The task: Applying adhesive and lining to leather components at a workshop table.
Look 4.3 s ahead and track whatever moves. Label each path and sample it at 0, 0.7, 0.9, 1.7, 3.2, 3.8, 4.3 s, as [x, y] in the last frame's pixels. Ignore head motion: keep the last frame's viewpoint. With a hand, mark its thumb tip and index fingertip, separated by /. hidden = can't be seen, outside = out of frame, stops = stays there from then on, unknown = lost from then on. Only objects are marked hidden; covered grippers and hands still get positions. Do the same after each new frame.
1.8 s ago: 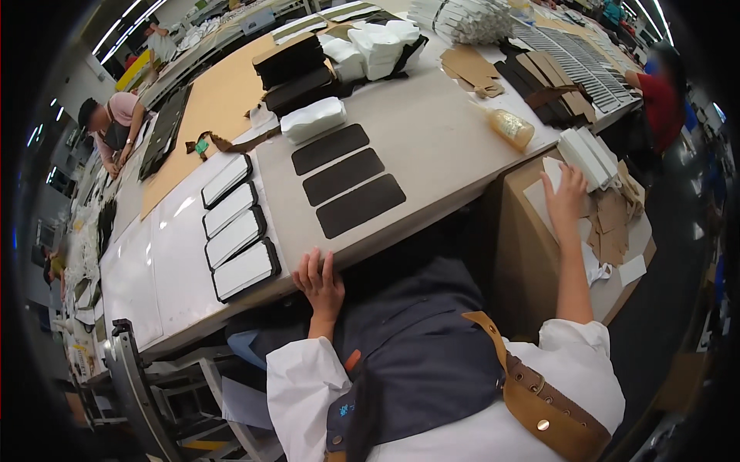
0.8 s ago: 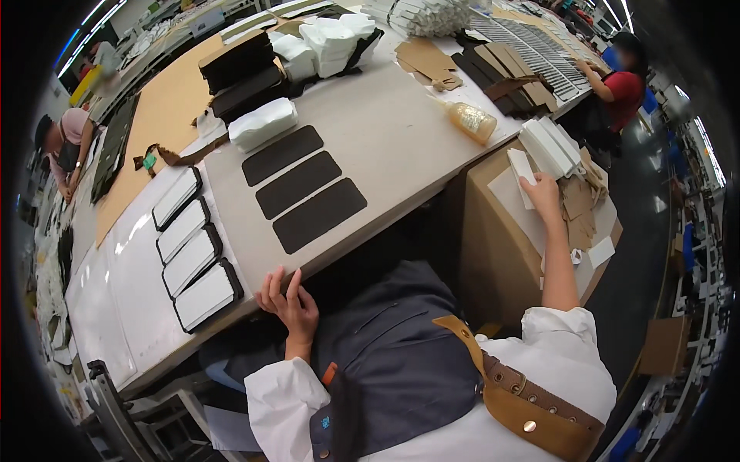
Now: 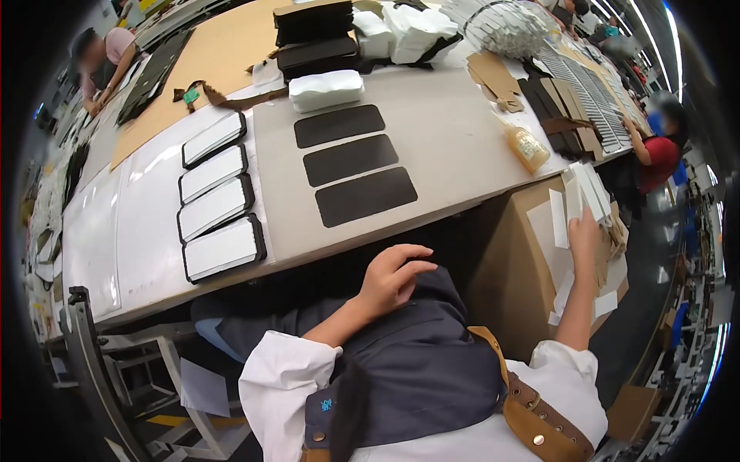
small stack of white strips: [573, 199] [382, 165] [378, 137] [356, 127] [359, 133] stops
white lining strip: [558, 219] [558, 219] [558, 219] [558, 219] [555, 223] [520, 135] [427, 108]
left hand: [415, 268]/[432, 264] [384, 164]/[380, 137] [385, 136]/[377, 112] [354, 115]/[352, 107] [358, 120]/[354, 113] stops
right hand: [576, 217]/[579, 211] [406, 177]/[391, 179] [395, 161]/[391, 148] [421, 102]/[423, 112] [552, 214]/[566, 216] [522, 124]/[524, 133] [424, 97]/[437, 106]

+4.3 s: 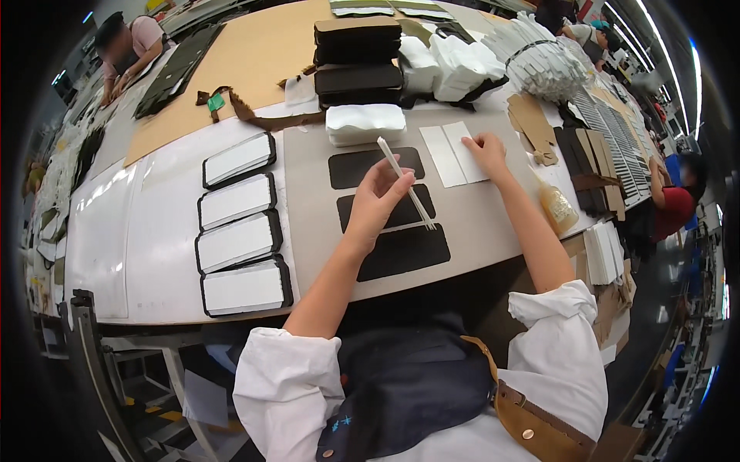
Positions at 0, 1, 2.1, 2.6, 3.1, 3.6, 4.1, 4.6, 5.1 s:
small stack of white strips: [406, 182] [405, 182] [410, 185] [406, 184] [408, 185] [409, 190] [417, 199] [414, 200] [420, 210]
white lining strip: hidden [410, 164] [486, 150] stops
white lining strip: hidden hidden hidden [422, 166] [508, 147] stops
white lining strip: hidden hidden hidden hidden hidden hidden [425, 201] [465, 223] [471, 223]
left hand: [408, 174]/[400, 158] [405, 169]/[402, 157] [413, 176]/[402, 168] [409, 173]/[401, 165] [409, 175]/[405, 165] [414, 184]/[408, 169] [419, 192]/[417, 176] [418, 188]/[419, 176] [425, 205]/[424, 185]
right hand: [463, 139]/[474, 150] [434, 168]/[433, 168] [422, 185]/[430, 179] [442, 169]/[447, 168] [514, 143]/[519, 147] [437, 197]/[445, 188] [431, 221]/[438, 217] [479, 230]/[488, 231] [420, 230]/[437, 216]

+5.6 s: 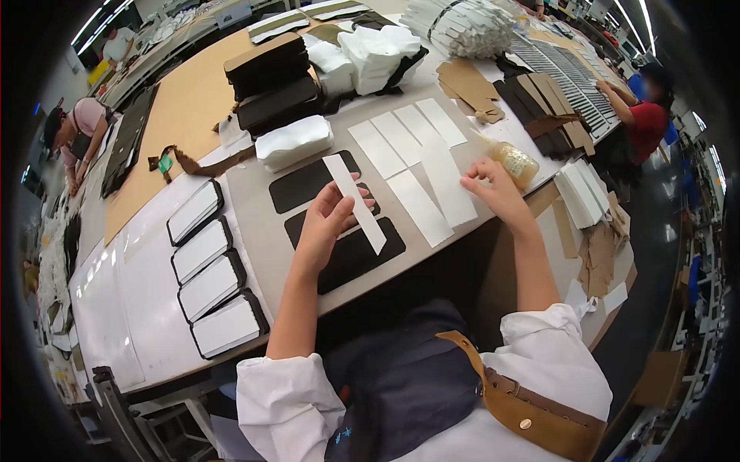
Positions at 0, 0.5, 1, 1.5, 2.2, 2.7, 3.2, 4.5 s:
white lining strip: [355, 203] [370, 214] [378, 210] [468, 184] stops
left hand: [352, 193]/[357, 176] [369, 206]/[374, 188] [372, 217]/[380, 190] [360, 199]/[368, 178] [360, 200]/[367, 181] [354, 198]/[362, 181] stops
right hand: [463, 184]/[466, 182] [460, 194]/[468, 192] [400, 207]/[401, 214] [481, 178]/[488, 179] [475, 159]/[470, 147] [491, 159]/[494, 148] [577, 193]/[590, 189] [516, 165]/[517, 155]

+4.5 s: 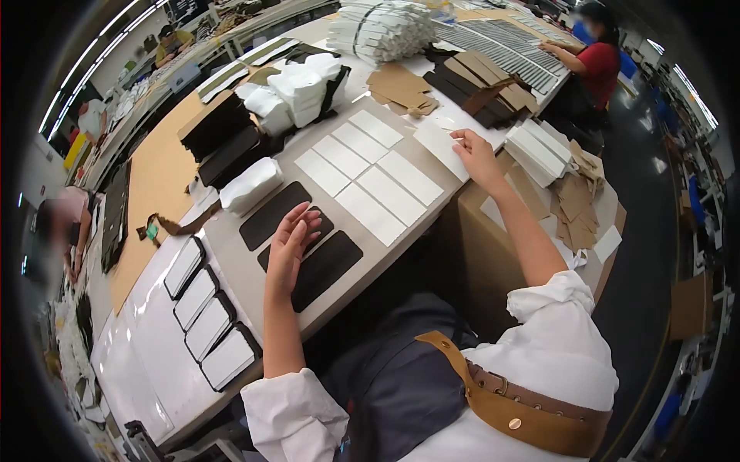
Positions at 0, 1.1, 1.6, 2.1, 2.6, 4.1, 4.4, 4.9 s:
glue squeeze bottle: [454, 144] [454, 144] [458, 142] [433, 111] [371, 128] [373, 128] [369, 133] [357, 138]
white lining strip: [443, 150] [416, 157] [427, 166] stops
left hand: [301, 221]/[306, 205] [308, 223]/[311, 206] [309, 220]/[312, 203] [299, 217]/[304, 203] [286, 214]/[291, 202] [262, 217]/[263, 206] [247, 223]/[248, 213] [247, 224]/[247, 214]
right hand: [455, 146]/[454, 136] [434, 160]/[428, 152] [463, 144]/[478, 140] [453, 88]/[442, 87] [387, 105]/[378, 103] [381, 95]/[369, 112] [375, 99]/[368, 104] [364, 118]/[361, 113]

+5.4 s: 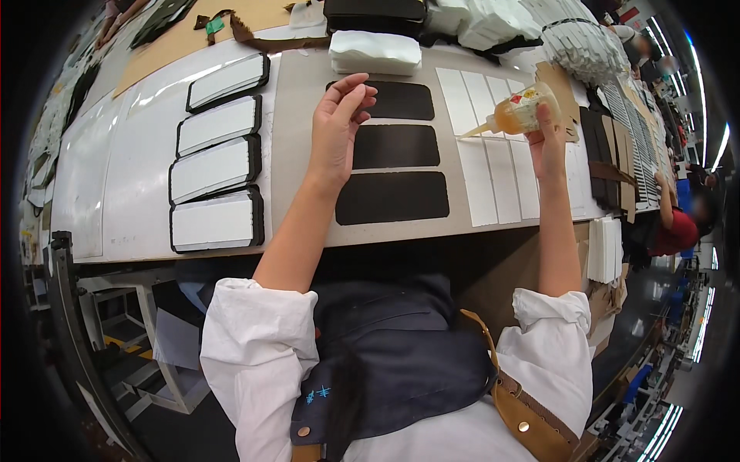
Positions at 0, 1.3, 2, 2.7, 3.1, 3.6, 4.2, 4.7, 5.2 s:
glue squeeze bottle: [521, 112] [531, 159] [558, 146] [540, 120] [540, 132] [550, 174] [565, 148] [545, 124] [547, 132]
right hand: [546, 104]/[535, 92] [565, 152]/[542, 128] [589, 144]/[568, 129] [559, 114]/[554, 102] [563, 124]/[552, 109] [577, 166]/[560, 144] [589, 143]/[575, 131] [565, 119]/[559, 107] [566, 124]/[558, 113]

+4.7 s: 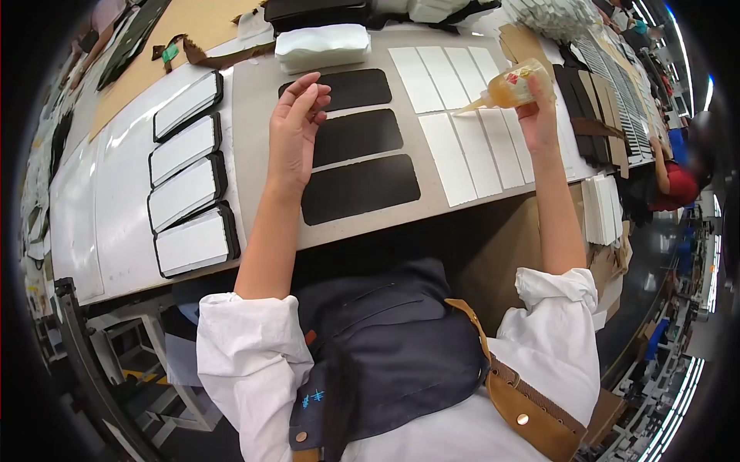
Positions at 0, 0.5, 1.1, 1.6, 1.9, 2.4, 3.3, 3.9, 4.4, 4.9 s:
glue squeeze bottle: [515, 87] [517, 95] [534, 146] [549, 98] [531, 88] [531, 102] [561, 108] [537, 89] [542, 114] [559, 145]
right hand: [534, 77]/[526, 67] [536, 83]/[527, 73] [557, 136]/[539, 118] [571, 91]/[561, 81] [552, 78]/[543, 69] [551, 89]/[542, 82] [587, 104]/[568, 95] [556, 81]/[545, 75] [563, 103]/[552, 96] [581, 133]/[566, 124]

